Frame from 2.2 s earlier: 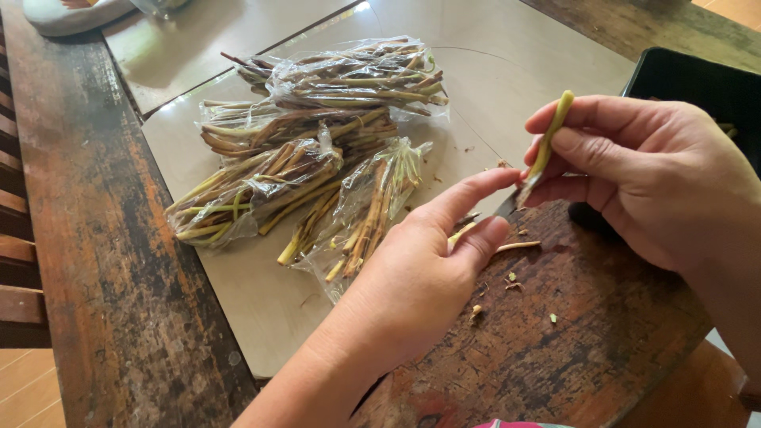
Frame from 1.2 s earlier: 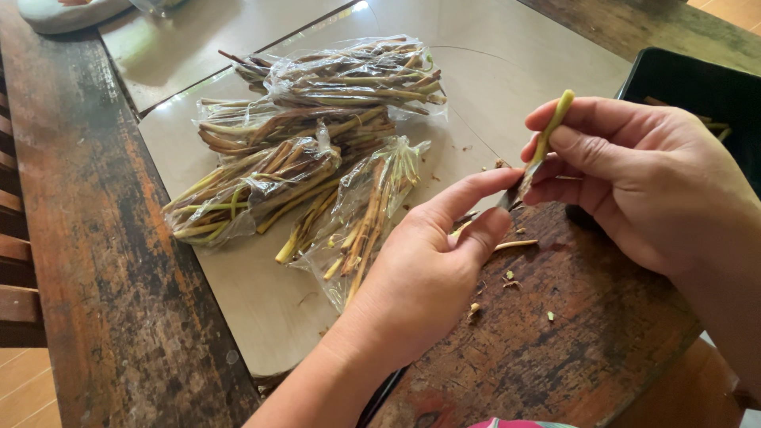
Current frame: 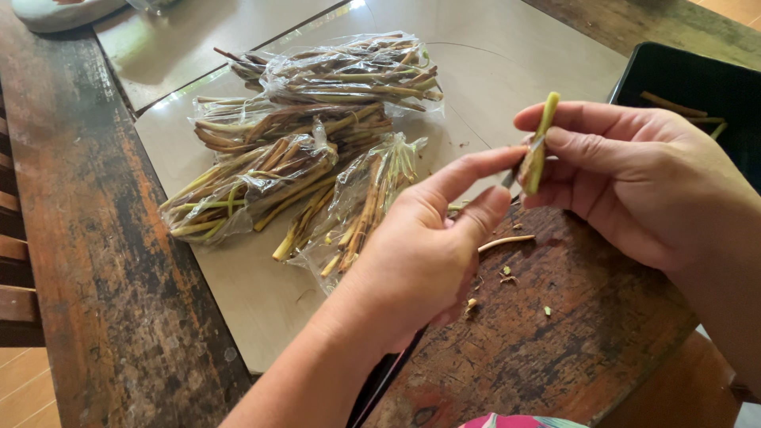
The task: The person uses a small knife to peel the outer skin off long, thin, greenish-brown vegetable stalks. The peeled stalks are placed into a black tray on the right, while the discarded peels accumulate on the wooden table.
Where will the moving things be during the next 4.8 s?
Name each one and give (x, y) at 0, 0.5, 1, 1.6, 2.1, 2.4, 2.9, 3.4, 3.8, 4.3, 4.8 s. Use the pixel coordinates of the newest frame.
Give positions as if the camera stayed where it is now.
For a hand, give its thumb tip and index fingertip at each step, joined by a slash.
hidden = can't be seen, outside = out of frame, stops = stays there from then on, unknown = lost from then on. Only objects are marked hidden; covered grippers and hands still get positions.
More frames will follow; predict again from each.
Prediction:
small knife with black handle: (504, 183) (505, 205) (489, 192) (499, 194) (495, 191) (482, 176) (498, 199) (496, 187) (510, 179) (505, 188) (482, 175)
short thick green stalk: (540, 141) (553, 130) (554, 129) (563, 121) (562, 121) (549, 137) (559, 123) (563, 122) (552, 127) (539, 141) (543, 145)
left hand: (506, 195)/(529, 154) (516, 215)/(510, 154) (487, 205)/(478, 161) (501, 219)/(514, 162) (504, 210)/(517, 159) (492, 184)/(509, 139) (495, 220)/(489, 168) (500, 202)/(497, 149) (496, 205)/(482, 160) (511, 208)/(525, 175) (496, 170)/(485, 116)
right hand: (568, 127)/(530, 126) (582, 121)/(544, 118) (572, 122)/(549, 114) (575, 124)/(554, 114) (572, 123)/(551, 113) (571, 127)/(544, 119) (576, 120)/(556, 110) (573, 120)/(554, 114) (574, 122)/(546, 112) (560, 130)/(529, 127) (567, 127)/(528, 129)

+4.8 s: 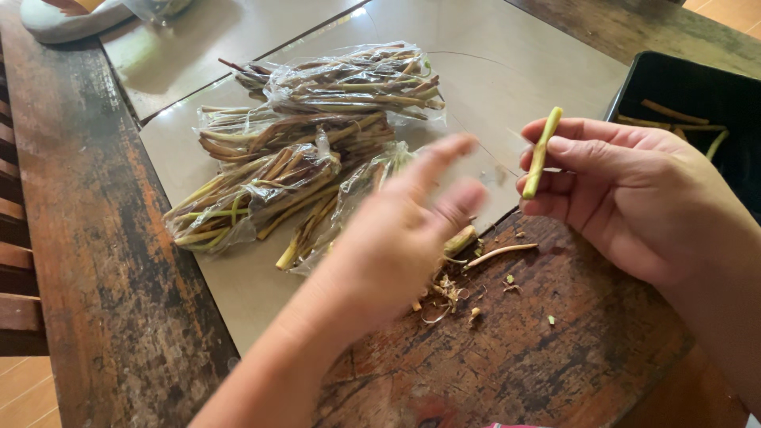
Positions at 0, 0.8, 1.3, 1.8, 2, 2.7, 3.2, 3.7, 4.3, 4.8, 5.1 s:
small knife with black handle: (482, 182) (446, 152) (500, 211) (411, 221) (397, 218) (408, 216) (359, 218) (381, 195) (470, 185) (470, 173) (489, 219)
short thick green stalk: (541, 151) (538, 154) (562, 123) (552, 135) (557, 134) (634, 119) hidden hidden hidden hidden hidden
thin curved brownish stalk: (499, 251) (499, 251) (499, 251) (499, 251) (499, 251) (499, 251) (499, 251) (491, 216) (503, 200) (521, 214) (521, 200)
left hand: (495, 177)/(484, 124) (448, 163)/(469, 129) (494, 229)/(496, 167) (454, 230)/(409, 249) (419, 219)/(400, 246) (438, 231)/(397, 245) (387, 221)/(369, 235) (386, 215)/(386, 189) (465, 206)/(452, 163) (457, 197)/(467, 158) (481, 240)/(492, 198)
right hand: (565, 134)/(526, 136) (563, 138)/(522, 142) (593, 111)/(557, 108) (580, 125)/(544, 124) (583, 126)/(551, 119) (659, 109)/(634, 110) (500, 232)/(499, 226) (497, 214)/(475, 203) (506, 197)/(480, 186) (499, 194)/(474, 197) (509, 194)/(484, 196)

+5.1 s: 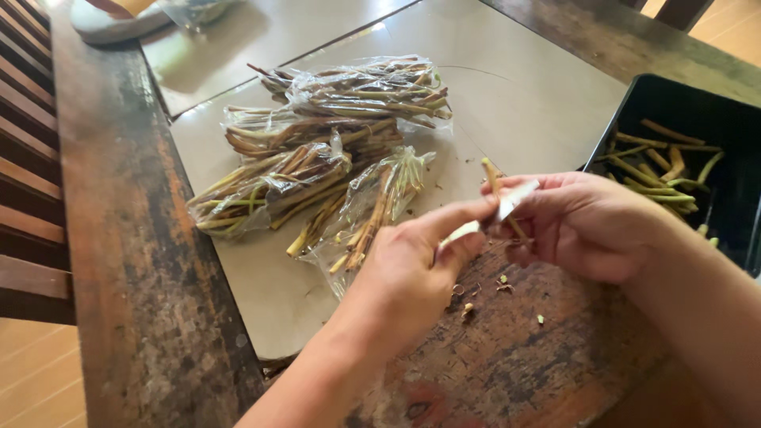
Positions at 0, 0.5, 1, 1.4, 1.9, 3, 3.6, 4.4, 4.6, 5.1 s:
small knife with black handle: (490, 219) (434, 227) (464, 199) (483, 196) (478, 183) (460, 196) (421, 179) (401, 220) (450, 194) (449, 180)
thin curved brownish stalk: (503, 201) (508, 205) (509, 199) (542, 156) (503, 170) (489, 180) (482, 197) (521, 167) (514, 171) (512, 175)
left hand: (481, 238)/(493, 198) (440, 232)/(446, 205) (462, 196)/(464, 218) (487, 211)/(469, 174) (476, 197)/(456, 169) (465, 185)/(466, 188) (458, 185)/(450, 192) (426, 234)/(390, 223) (442, 199)/(434, 163) (456, 183)/(461, 151)
right hand: (517, 194)/(492, 195) (516, 192)/(491, 180) (515, 182)/(494, 174) (531, 160)/(517, 154) (522, 167)/(518, 167) (498, 190)/(483, 183) (490, 206)/(479, 197) (537, 135)/(510, 147) (528, 147)/(503, 145) (521, 160)/(493, 151)

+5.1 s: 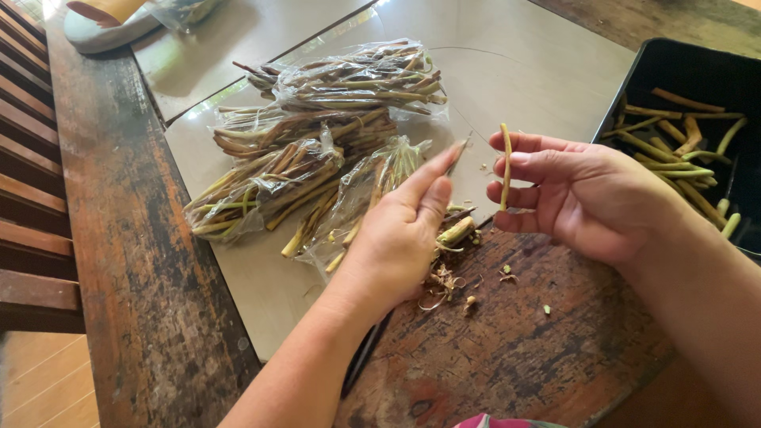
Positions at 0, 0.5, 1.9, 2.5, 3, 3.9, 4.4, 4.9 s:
small knife with black handle: (447, 174) hidden (493, 200) (510, 202) (506, 200) (503, 194) (486, 186) (504, 190)
thin curved brownish stalk: (508, 166) (506, 159) (508, 158) (513, 151) (516, 144) (523, 143) (506, 152) (511, 151)
left hand: (453, 177)/(459, 144) (434, 242)/(417, 188) (492, 219)/(506, 188) (505, 221)/(508, 166) (506, 219)/(512, 172) (504, 220)/(502, 142) (491, 202)/(508, 144) (488, 222)/(488, 167)
right hand: (521, 153)/(492, 145) (518, 157)/(492, 143) (524, 154)/(502, 159) (530, 138)/(505, 145) (538, 139)/(511, 140) (551, 146)/(515, 142) (534, 173)/(497, 166) (534, 168)/(503, 149)

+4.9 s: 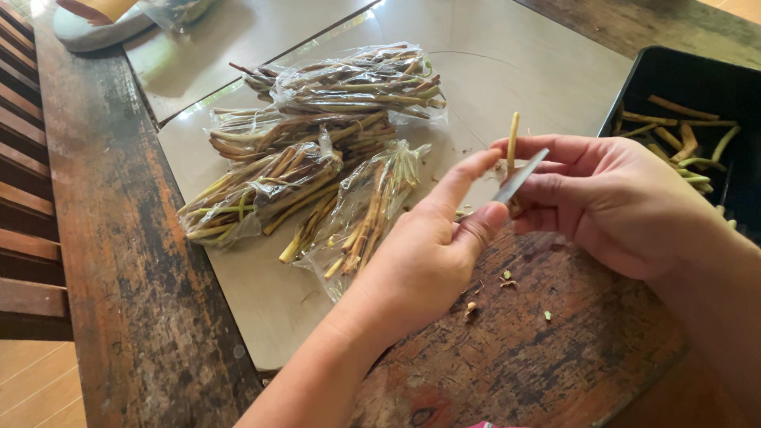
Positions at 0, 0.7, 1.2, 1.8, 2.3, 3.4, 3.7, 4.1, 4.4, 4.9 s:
small knife with black handle: (504, 194) (398, 163) (494, 196) (513, 203) (508, 197) (457, 165) (508, 197) (510, 206) (510, 207) (504, 199)
thin curved brownish stalk: (511, 155) (488, 173) (525, 149) (532, 144) (530, 151) (527, 156) (533, 147) stops
left hand: (489, 225)/(488, 171) (404, 170)/(407, 132) (484, 218)/(491, 155) (511, 226)/(510, 173) (519, 209)/(540, 162) (458, 177)/(467, 135) (498, 215)/(501, 162) (517, 225)/(526, 167) (516, 229)/(526, 167) (502, 227)/(520, 181)
right hand: (534, 172)/(502, 153) (536, 182)/(501, 160) (543, 156)/(505, 147) (556, 161)/(514, 132) (552, 169)/(510, 139) (547, 168)/(508, 145) (554, 145)/(520, 158) (561, 151)/(527, 159) (559, 147)/(527, 154) (554, 150)/(519, 156)

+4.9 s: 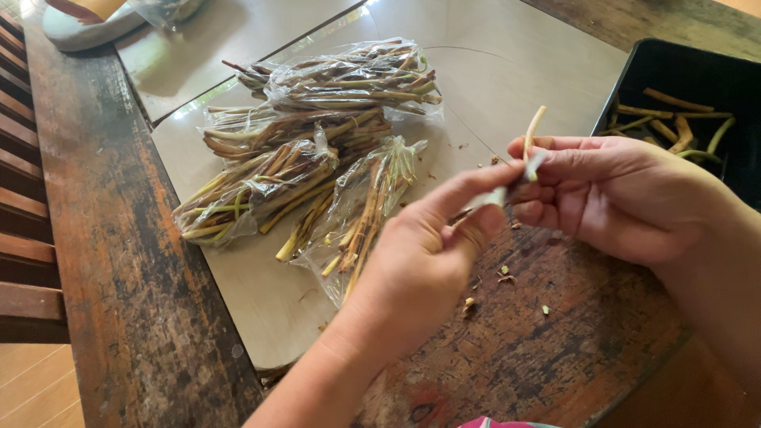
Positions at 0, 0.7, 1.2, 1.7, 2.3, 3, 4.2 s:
small knife with black handle: (499, 196) (514, 202) (521, 202) (482, 181) (515, 199) (472, 190) (484, 187)
thin curved brownish stalk: (529, 141) (535, 133) (534, 132) (527, 147) (534, 137) (522, 163) (519, 187)
left hand: (497, 224)/(515, 177) (512, 225)/(520, 161) (511, 234)/(538, 150) (488, 187)/(507, 142) (516, 202)/(503, 198) (468, 186)/(470, 201) (473, 185)/(483, 196)
right hand: (549, 146)/(515, 153) (557, 134)/(531, 156) (557, 137)/(535, 157) (555, 142)/(524, 168) (557, 155)/(520, 147) (544, 177)/(501, 151) (545, 195)/(498, 158)

